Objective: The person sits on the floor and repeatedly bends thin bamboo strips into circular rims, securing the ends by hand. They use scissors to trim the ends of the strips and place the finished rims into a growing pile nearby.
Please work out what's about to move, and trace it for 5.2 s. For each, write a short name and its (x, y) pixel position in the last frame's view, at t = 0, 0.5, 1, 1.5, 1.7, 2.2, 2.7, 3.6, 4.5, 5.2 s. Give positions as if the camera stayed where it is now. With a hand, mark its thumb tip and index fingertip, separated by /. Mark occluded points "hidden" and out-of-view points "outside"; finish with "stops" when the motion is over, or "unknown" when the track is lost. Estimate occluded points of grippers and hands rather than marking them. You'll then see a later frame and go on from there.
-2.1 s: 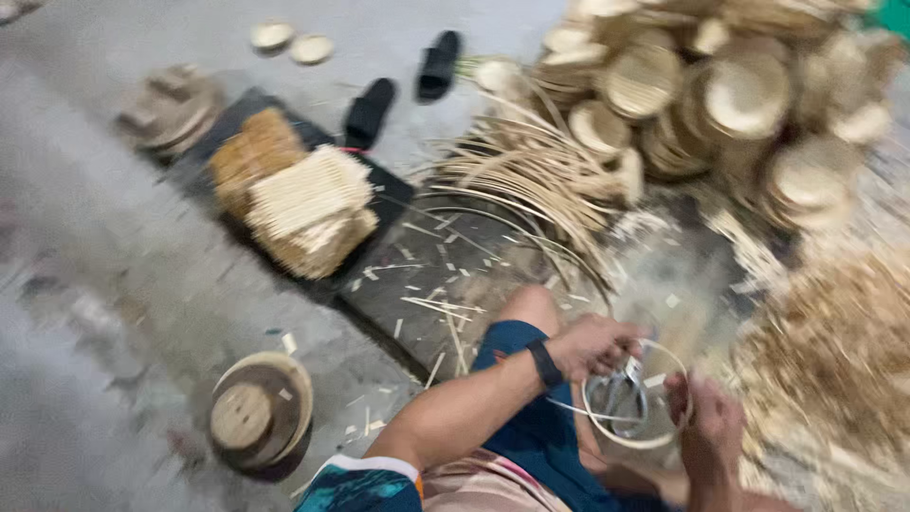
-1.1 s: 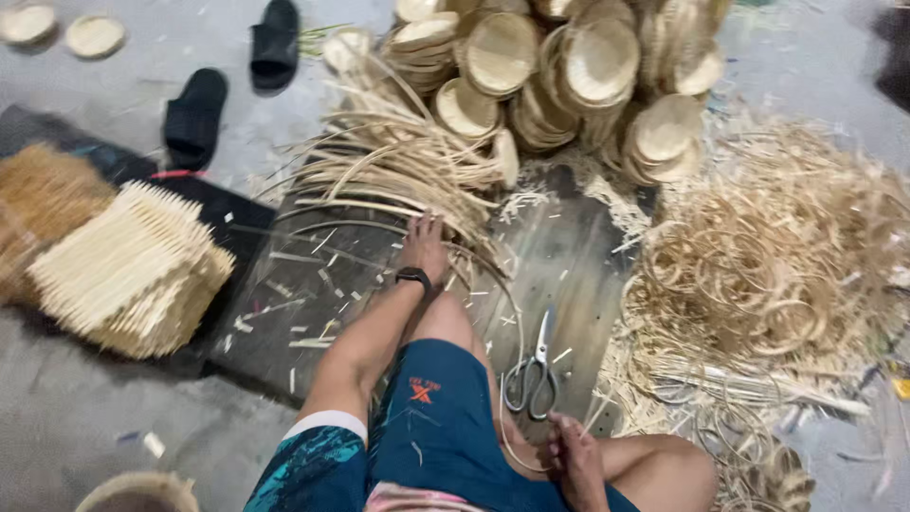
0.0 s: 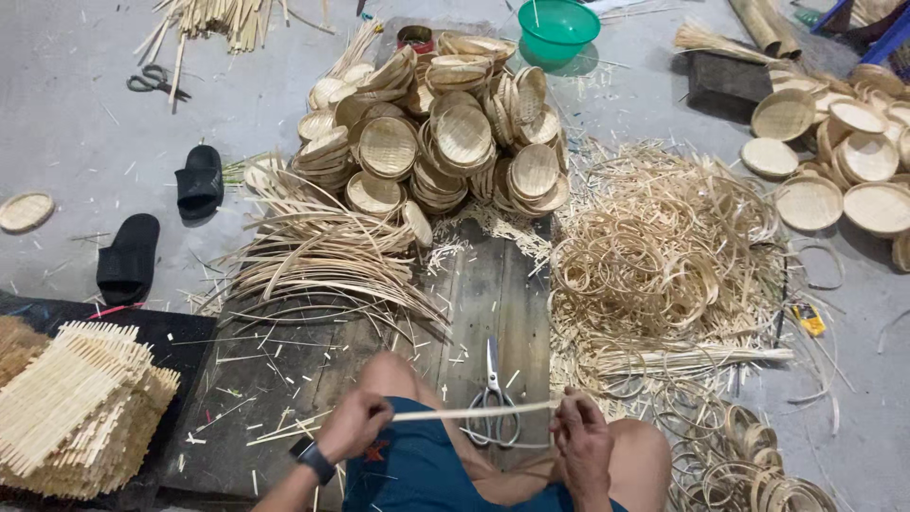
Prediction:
bamboo rim strip: (473, 412) (426, 453) (423, 474) (441, 439) (411, 436) (415, 449) (418, 472) (449, 310) (501, 341) (485, 342)
thin bamboo binding strip: (523, 445) hidden hidden hidden hidden hidden hidden (468, 384) (474, 435) (481, 442)
left hand: (385, 416)/(385, 420) (336, 386)/(341, 373) (400, 421)/(382, 437) (375, 385)/(377, 395) (388, 408)/(389, 413) (419, 423)/(411, 439) (417, 452)/(412, 464) (390, 306)/(406, 311) (480, 383)/(483, 379) (467, 374)/(475, 367)
right hand: (567, 402)/(565, 387) (525, 400)/(519, 380) (469, 422)/(482, 442) (464, 382)/(467, 382) (436, 425)/(429, 407) (448, 440)/(423, 434) (423, 463)/(425, 453) (487, 412)/(477, 400) (498, 365)/(494, 365) (500, 384)/(500, 381)

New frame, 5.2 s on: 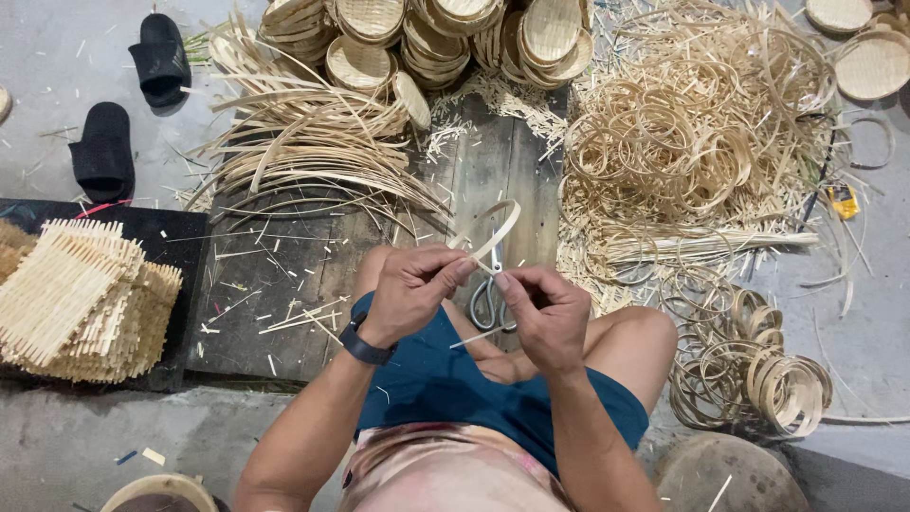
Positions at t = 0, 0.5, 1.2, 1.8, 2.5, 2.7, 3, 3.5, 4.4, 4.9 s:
bamboo rim strip: (486, 235) (525, 276) (473, 267) (556, 334) (492, 254) (554, 332) (472, 261) (506, 300) (502, 295) (477, 350)
thin bamboo binding strip: (481, 336) (496, 275) (500, 286) (561, 308) (490, 298) (549, 291) (489, 297) (508, 306) (538, 321) (535, 373)
left hand: (466, 269)/(476, 262) (496, 296)/(504, 301) (485, 299)/(481, 299) (524, 347)/(526, 356) (475, 277)/(480, 289) (512, 340)/(513, 347) (473, 301)/(479, 296) (461, 330)/(464, 332) (466, 317)/(472, 300) (450, 320)/(459, 315)
right hand: (502, 279)/(501, 277) (500, 260)/(500, 263) (491, 287)/(492, 280) (505, 273)/(503, 287) (496, 318)/(493, 314) (512, 284)/(506, 287) (497, 299)/(495, 296) (534, 312)/(515, 326) (485, 307)/(480, 301) (481, 338)/(485, 319)

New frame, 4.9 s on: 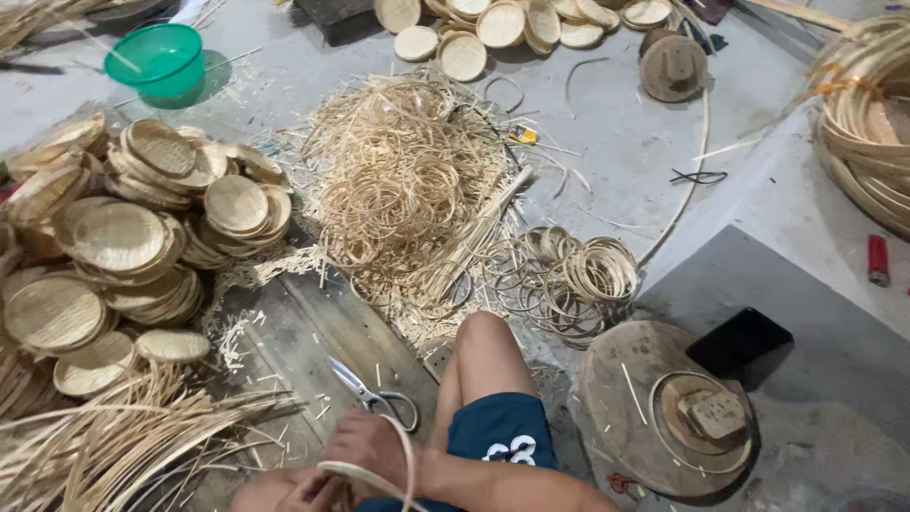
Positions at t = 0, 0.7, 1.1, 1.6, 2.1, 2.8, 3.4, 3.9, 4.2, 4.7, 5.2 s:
bamboo rim strip: (367, 476) (335, 485) (336, 490) (348, 492) (297, 494) outside outside (325, 440) (334, 436) (345, 455) (311, 420)
thin bamboo binding strip: (407, 455) (358, 508) outside outside outside outside (431, 418) (367, 459) (366, 481) (386, 472) (355, 487)
left hand: (335, 470)/(342, 455) (329, 456)/(347, 459) (335, 461)/(355, 466) (331, 474)/(355, 465) (285, 510)/(278, 506) outside outside (266, 429)/(278, 450) (277, 416)/(280, 446) (299, 421)/(296, 446) (247, 426)/(258, 458)
right hand: (338, 480)/(327, 461) (342, 450)/(345, 444) (348, 469)/(344, 459) (351, 486)/(344, 484) outside outside (383, 355)/(382, 365) (348, 380)/(349, 405) (347, 373)/(363, 396) (342, 390)/(369, 405) (360, 378)/(353, 412)

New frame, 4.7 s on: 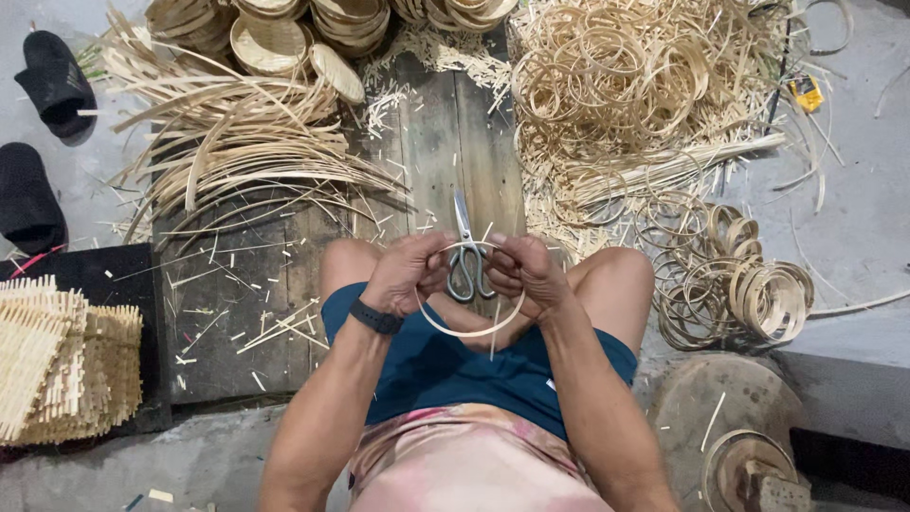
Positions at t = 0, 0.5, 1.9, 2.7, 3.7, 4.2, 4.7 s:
bamboo rim strip: (469, 289) (459, 240) hidden hidden hidden hidden hidden
bamboo rim strip: hidden hidden hidden hidden (309, 255) (383, 339) (378, 353)
thin bamboo binding strip: (495, 327) (465, 321) (509, 335) (499, 341) (479, 256) (528, 265) (459, 261)
left hand: (447, 234)/(436, 253) (403, 205)/(399, 239) (331, 228)/(330, 224) (342, 180)/(345, 186) (354, 260)/(360, 261) (222, 284)/(242, 294) (329, 303)/(308, 325)
right hand: (499, 234)/(513, 264) (522, 236)/(499, 261) (506, 285)/(495, 287) (488, 293)/(480, 297) (451, 265)/(438, 262) (536, 256)/(515, 270) (416, 277)/(438, 298)

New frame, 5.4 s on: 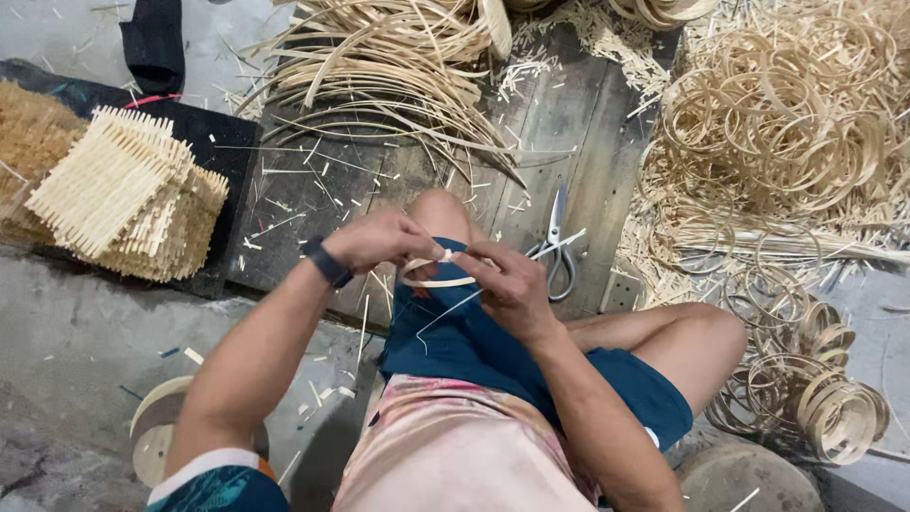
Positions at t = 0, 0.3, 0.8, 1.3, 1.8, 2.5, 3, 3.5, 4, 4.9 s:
bamboo rim strip: (438, 272) (438, 270) (452, 274) (484, 219) (499, 206) (506, 216) (546, 263) (521, 235) (582, 301) (607, 331)
thin bamboo binding strip: (458, 304) (445, 309) (480, 277) (493, 263) (506, 249) (515, 257) (515, 260) (504, 298) (538, 267) (543, 289)
left hand: (436, 253)/(431, 264) (452, 252)/(446, 264) (452, 262)/(448, 271) (455, 231)/(465, 238) (475, 235)/(483, 238) (482, 242)/(489, 246) (516, 274)/(522, 283) (518, 252)/(517, 252) (543, 306)/(539, 319) (571, 329)/(571, 332)
right hand: (484, 279)/(458, 257) (476, 279)/(453, 262) (466, 269)/(466, 256) (520, 250)/(512, 239) (528, 270)/(526, 266) (539, 279)/(535, 277) (519, 250)/(521, 258) (538, 279)/(534, 280) (529, 251)/(516, 264) (550, 257)/(539, 267)

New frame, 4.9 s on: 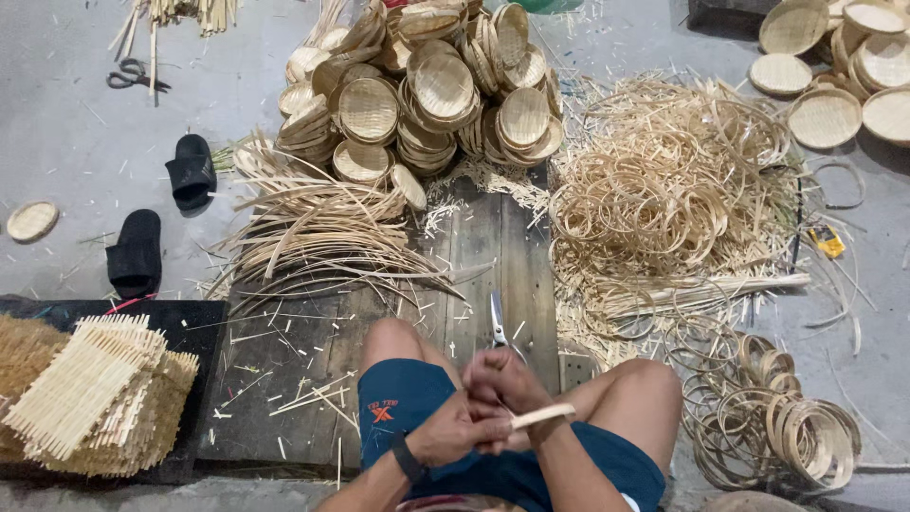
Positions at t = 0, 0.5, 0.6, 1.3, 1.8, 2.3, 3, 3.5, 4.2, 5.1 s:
metal scissors: (499, 334) (499, 334) (499, 334) (499, 334) (499, 334) (499, 334) (499, 334) (499, 334) (499, 334) (499, 374)
bamboo rim strip: (540, 417) (491, 336) (496, 344) (500, 425) (486, 439) (468, 414) (483, 446) (450, 370) (430, 372) (418, 308)
thin bamboo binding strip: (476, 393) (480, 404) (487, 391) (548, 353) (500, 390) (471, 436) (428, 379) (445, 416) (439, 418) (467, 281)
left hand: (509, 424)/(511, 428) (469, 357)/(477, 348) (468, 362)/(473, 347) (467, 374)/(484, 370) (483, 387)/(485, 384) (485, 379)/(490, 381) (489, 399)/(477, 408) (438, 378)/(435, 368) (414, 378)/(416, 366) (397, 328)/(400, 322)
right hand: (477, 364)/(471, 376) (491, 387)/(479, 379) (489, 386)/(478, 379) (501, 360)/(494, 358) (504, 379)/(514, 359) (493, 388)/(494, 383) (492, 401)/(500, 401) (443, 381)/(443, 398) (450, 424)/(456, 434) (486, 411)/(502, 402)

